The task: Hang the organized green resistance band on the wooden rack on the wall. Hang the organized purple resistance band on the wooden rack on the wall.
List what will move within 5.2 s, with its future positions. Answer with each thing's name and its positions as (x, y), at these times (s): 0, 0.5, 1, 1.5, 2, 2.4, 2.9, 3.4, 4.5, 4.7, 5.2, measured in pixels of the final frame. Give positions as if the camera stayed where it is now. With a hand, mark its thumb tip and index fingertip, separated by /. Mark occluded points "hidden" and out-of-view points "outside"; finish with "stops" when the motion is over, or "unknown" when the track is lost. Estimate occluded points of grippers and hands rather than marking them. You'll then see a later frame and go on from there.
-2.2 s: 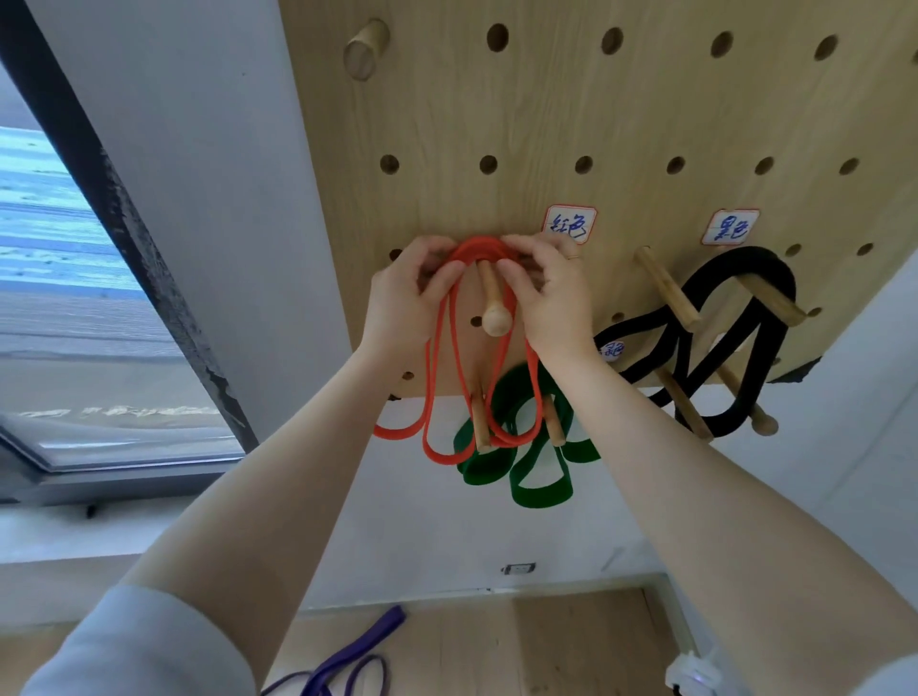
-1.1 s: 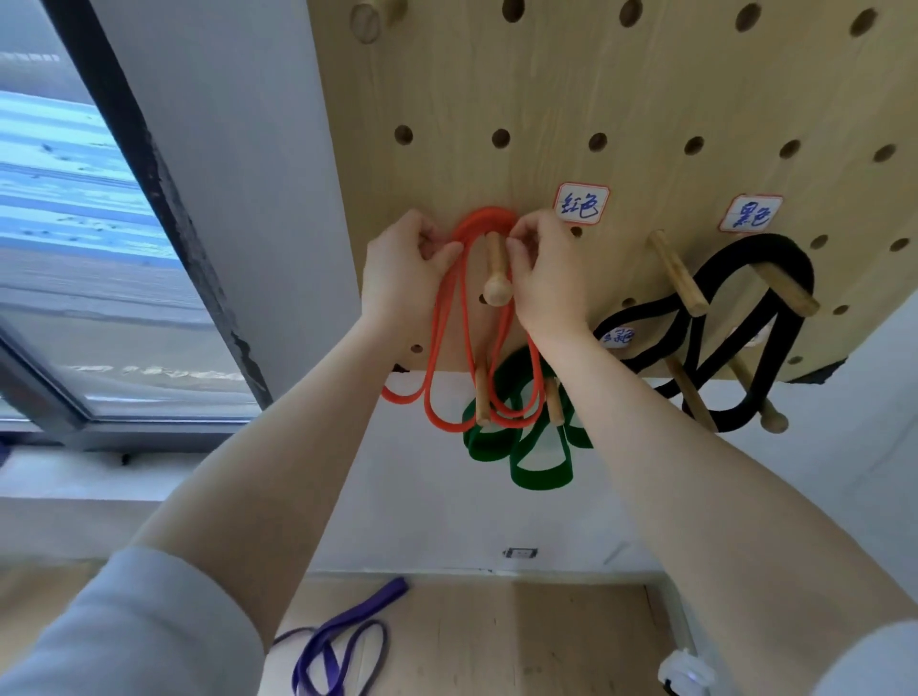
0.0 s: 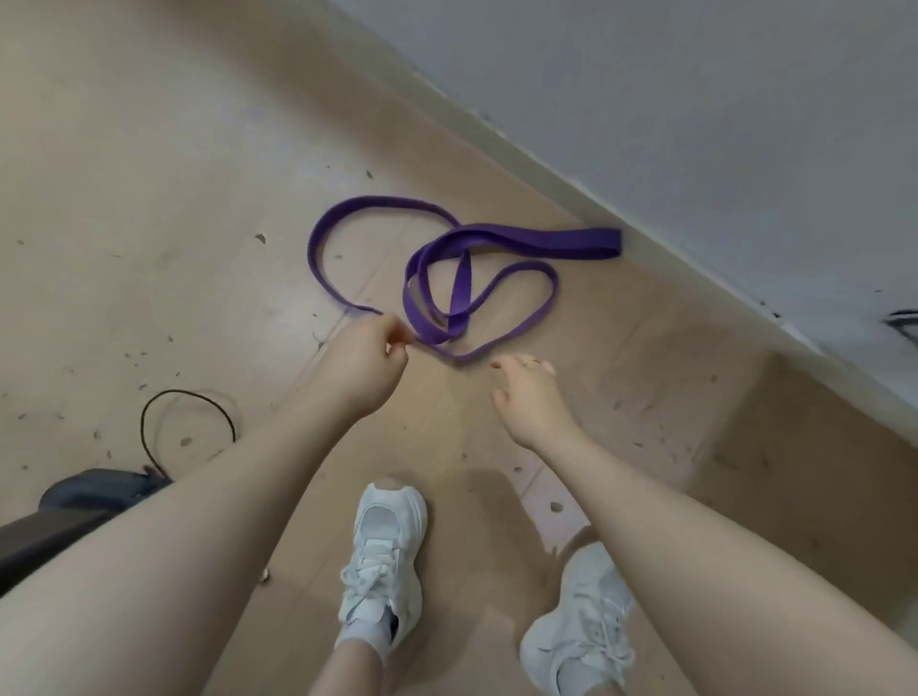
purple resistance band: (452, 265) (452, 279) (548, 316) hidden hidden hidden hidden hidden hidden hidden hidden
left hand: (391, 337)/(409, 334) (398, 356)/(409, 352) (579, 401)/(575, 288) unknown
right hand: (495, 383)/(491, 360) (487, 352)/(485, 363) (670, 371)/(605, 327) unknown

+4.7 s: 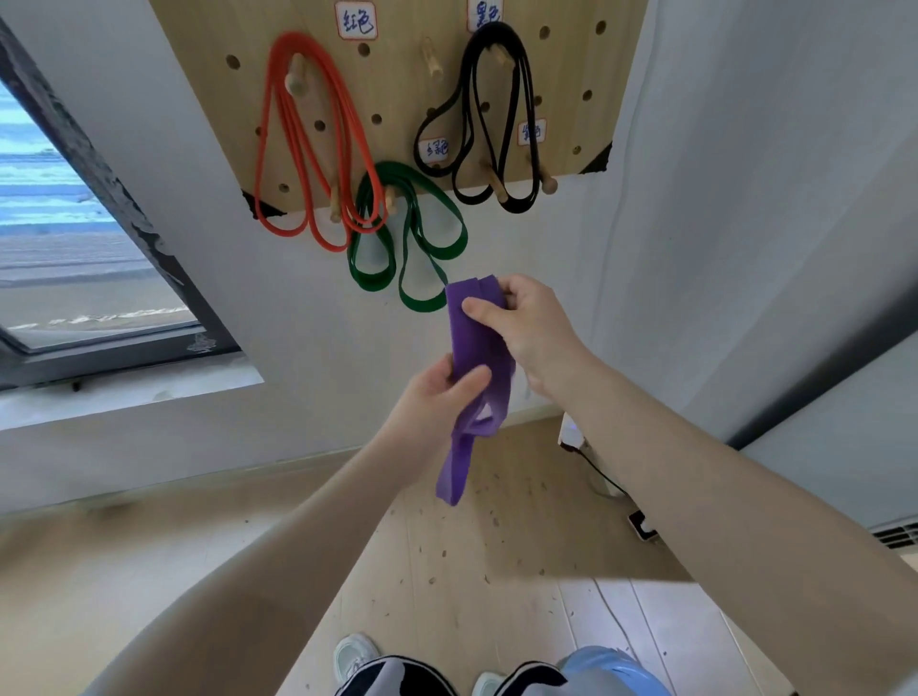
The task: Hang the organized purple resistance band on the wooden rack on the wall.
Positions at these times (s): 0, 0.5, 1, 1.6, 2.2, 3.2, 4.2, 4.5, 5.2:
purple resistance band: (478, 366) (498, 368) (485, 346) (465, 396) (398, 353) (423, 352) (429, 385) (455, 388) (486, 406)
left hand: (482, 363)/(488, 363) (476, 376)/(491, 372) (475, 364)/(465, 357) (449, 344)/(454, 342) (334, 296)/(337, 298) (388, 325)/(420, 312) (444, 355)/(429, 296) (459, 310)/(450, 276) (463, 338)/(473, 307)
right hand: (461, 302)/(467, 295) (501, 253)/(493, 259) (485, 261)/(472, 259) (496, 364)/(482, 374) (491, 461)/(480, 443) (448, 362)/(456, 299) (411, 308)/(409, 280) (440, 292)/(435, 258) (473, 304)/(469, 281)

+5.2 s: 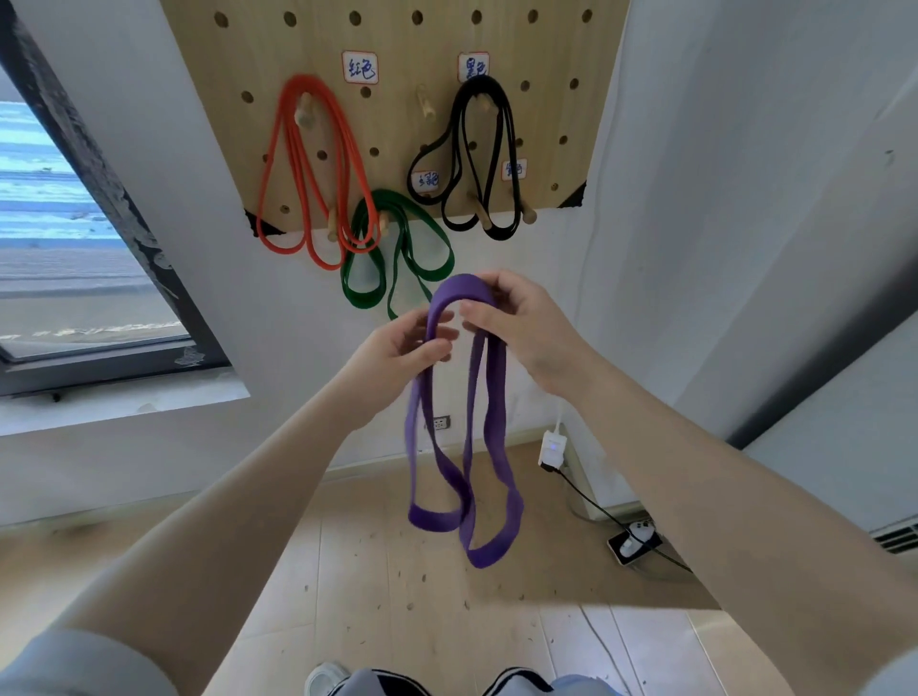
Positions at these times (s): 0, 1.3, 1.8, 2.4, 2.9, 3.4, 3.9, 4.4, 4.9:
purple resistance band: (466, 402) (455, 391) (455, 391) (429, 420) (419, 441) (439, 401) (454, 399) (466, 306) (500, 266)
left hand: (447, 341)/(457, 314) (443, 396)/(449, 372) (469, 407)/(462, 388) (440, 413)/(440, 369) (422, 436)/(412, 396) (453, 420)/(444, 397) (494, 345)/(481, 307) (499, 269)/(489, 244) (523, 247)/(518, 223)
right hand: (456, 309)/(454, 289) (435, 251)/(443, 241) (492, 236)/(488, 242) (444, 410)/(435, 334) (420, 413)/(413, 386) (495, 358)/(489, 339) (486, 366)/(504, 297) (476, 277)/(494, 248) (512, 254)/(520, 229)

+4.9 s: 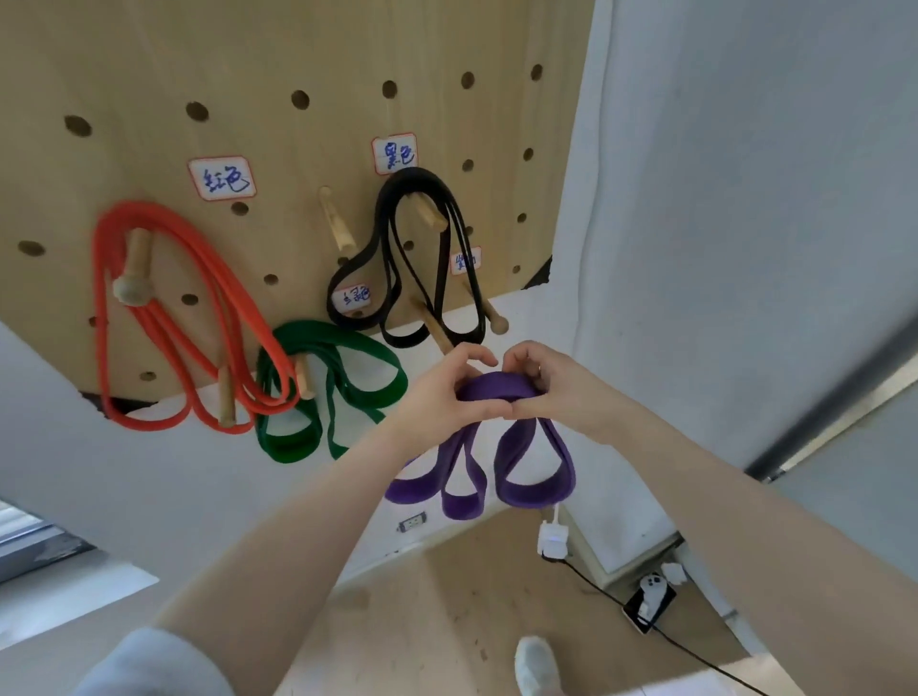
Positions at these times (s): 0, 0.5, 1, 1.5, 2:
purple resistance band: (485, 433) (514, 360) (504, 320) (492, 329) (493, 322)
left hand: (514, 405)/(498, 363) (466, 318)/(467, 285) (478, 312)/(467, 286) (467, 300)/(459, 284) (462, 296)/(453, 292)
right hand: (499, 411)/(503, 375) (520, 344)/(512, 315) (486, 299)/(484, 278) (491, 291)/(484, 285) (489, 283)/(477, 281)

